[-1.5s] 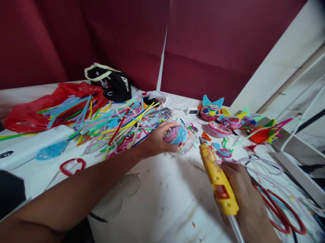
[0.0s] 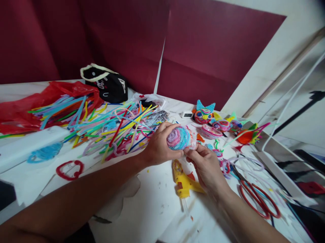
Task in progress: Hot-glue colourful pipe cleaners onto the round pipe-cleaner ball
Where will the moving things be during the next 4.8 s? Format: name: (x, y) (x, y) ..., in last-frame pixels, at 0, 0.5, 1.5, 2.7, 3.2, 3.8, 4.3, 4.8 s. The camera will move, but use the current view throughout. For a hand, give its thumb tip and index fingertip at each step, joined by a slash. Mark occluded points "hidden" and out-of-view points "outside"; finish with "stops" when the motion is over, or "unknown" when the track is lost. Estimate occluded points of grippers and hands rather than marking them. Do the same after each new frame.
pink and blue pipe-cleaner ball: (179, 138) (181, 141) (182, 145) (180, 143) (181, 144) (183, 143) (188, 137) (185, 137)
left hand: (183, 152)/(181, 126) (183, 155)/(184, 130) (180, 156)/(185, 135) (179, 150)/(183, 134) (179, 151)/(184, 134) (181, 139)/(183, 132) (171, 130)/(175, 127) (173, 126)/(175, 129)
right hand: (184, 149)/(184, 149) (186, 153)/(186, 153) (186, 154)/(185, 153) (185, 157)/(182, 150) (184, 158)/(182, 151) (189, 152)/(188, 144) (201, 145)/(206, 143) (194, 153)/(195, 135)

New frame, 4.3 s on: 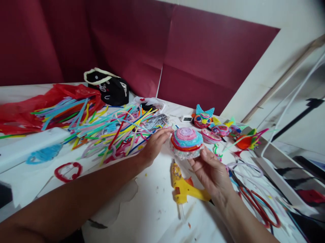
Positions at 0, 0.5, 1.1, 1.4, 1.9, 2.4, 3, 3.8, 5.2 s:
pink and blue pipe-cleaner ball: (186, 142) (184, 141) (181, 140) (180, 141) (185, 140) (179, 140) (172, 139) (170, 141) (169, 141)
long pale lilac pipe cleaner: (246, 164) (246, 164) (246, 164) (246, 164) (246, 164) (246, 164) hidden hidden (239, 155)
left hand: (170, 133)/(174, 131) (172, 130)/(174, 133) (169, 125)/(176, 132) (176, 134)/(175, 138) (181, 139)/(179, 133) (183, 153)/(175, 128) (178, 151)/(172, 128) (175, 154)/(169, 131) (174, 152)/(169, 132)
right hand: (200, 150)/(204, 148) (192, 157)/(194, 139) (191, 155)/(192, 147) (186, 157)/(187, 151) (192, 154)/(192, 150) (194, 149)/(188, 152) (215, 156)/(214, 153) (199, 143)/(202, 141) (234, 156)/(231, 157)

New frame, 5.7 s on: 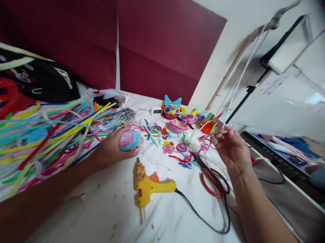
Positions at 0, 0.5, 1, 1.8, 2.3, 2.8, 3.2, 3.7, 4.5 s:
pink and blue pipe-cleaner ball: (131, 140) (131, 142) (131, 140) (129, 138) (125, 145) (125, 144) stops
long pale lilac pipe cleaner: (204, 137) (202, 127) (186, 135) (181, 145) (176, 148) (184, 155) (195, 145) (190, 138) (183, 140)
left hand: (136, 151)/(131, 128) (135, 152)/(131, 129) (136, 149)/(132, 127) (134, 149)/(129, 125) (133, 137)/(128, 117) (149, 133)/(148, 138) (162, 143)/(152, 152) (153, 143)/(147, 150) (142, 145)/(145, 150)
right hand: (230, 131)/(228, 130) (229, 128)/(228, 128) (212, 133)/(212, 134) (211, 138)/(211, 139) (207, 139)/(208, 139) (203, 141)/(200, 139) (210, 135)/(209, 135) (217, 133)/(220, 132) (217, 133)/(221, 133)

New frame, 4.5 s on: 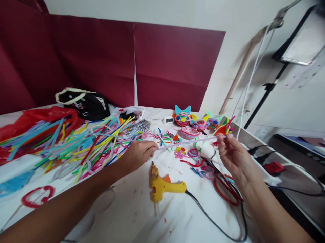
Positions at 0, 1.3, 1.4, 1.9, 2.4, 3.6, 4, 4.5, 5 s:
long pale lilac pipe cleaner: (185, 143) (198, 140) (199, 140) (204, 136) (195, 143) (191, 143) (182, 140) (176, 139) (175, 141)
left hand: (154, 149)/(158, 153) (181, 143)/(179, 138) (182, 144)/(182, 133) (183, 139)/(183, 141) (173, 137)/(173, 143) (179, 138)/(179, 141) (159, 131)/(158, 135) (144, 131)/(144, 135) (140, 134)/(142, 137)
right hand: (225, 136)/(228, 136) (230, 132)/(231, 133) (230, 132)/(231, 133) (234, 133)/(237, 132) (221, 139)/(223, 137) (208, 148)/(207, 155) (209, 148)/(214, 157) (208, 148)/(210, 154) (205, 149)/(204, 154)

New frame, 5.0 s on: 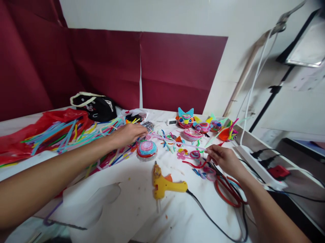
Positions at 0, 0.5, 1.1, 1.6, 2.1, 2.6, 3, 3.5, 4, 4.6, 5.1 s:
long pale lilac pipe cleaner: (178, 142) (179, 137) (162, 123) (168, 128) stops
short pink pipe cleaner: hidden hidden hidden hidden (151, 127) (177, 129) (196, 151) (199, 153) (196, 153) (184, 156) (180, 161)
left hand: (144, 134)/(146, 137) (148, 131)/(148, 135) (152, 119)/(151, 118) (158, 129)/(157, 127) (155, 122)/(155, 120) (180, 123)/(177, 124) (199, 143)/(198, 144) (194, 156)/(196, 162) (192, 155)/(195, 154) (183, 164)/(179, 172) (181, 153)/(174, 162)
right hand: (206, 150)/(206, 156) (206, 147)/(208, 153) (207, 147)/(207, 150) (206, 149)/(206, 153) (204, 152)/(204, 157) (197, 150)/(197, 142) (198, 148)/(198, 155) (204, 146)/(206, 152) (196, 148)/(199, 157) (185, 166)/(187, 168) (183, 174)/(186, 173)

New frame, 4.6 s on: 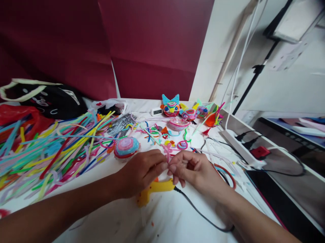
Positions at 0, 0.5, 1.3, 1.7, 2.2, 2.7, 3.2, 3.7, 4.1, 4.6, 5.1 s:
short pink pipe cleaner: (168, 154) (163, 161) (168, 153) (165, 156) stops
short green pipe cleaner: (185, 135) (185, 135) (187, 135) (195, 125) (196, 132) (189, 135) (191, 133) (189, 137) (197, 130) (193, 129) (182, 135)
left hand: (166, 166)/(163, 175) (163, 152)/(156, 165) (188, 137)/(185, 133) (192, 126)/(190, 126) (190, 134)/(188, 136) (188, 133)/(181, 139) (183, 137)/(185, 138) (181, 139)/(179, 140) (179, 143)/(178, 146) (186, 126)/(184, 135) (169, 137)/(168, 143)
right hand: (168, 170)/(171, 170) (165, 180)/(170, 177) (173, 162)/(172, 163) (179, 150)/(179, 154) (202, 128)/(199, 128) (203, 127)/(197, 134) (204, 127)/(200, 132) (204, 127)/(200, 134) (215, 122)/(211, 129) (203, 129)/(199, 129) (198, 132)/(195, 136)

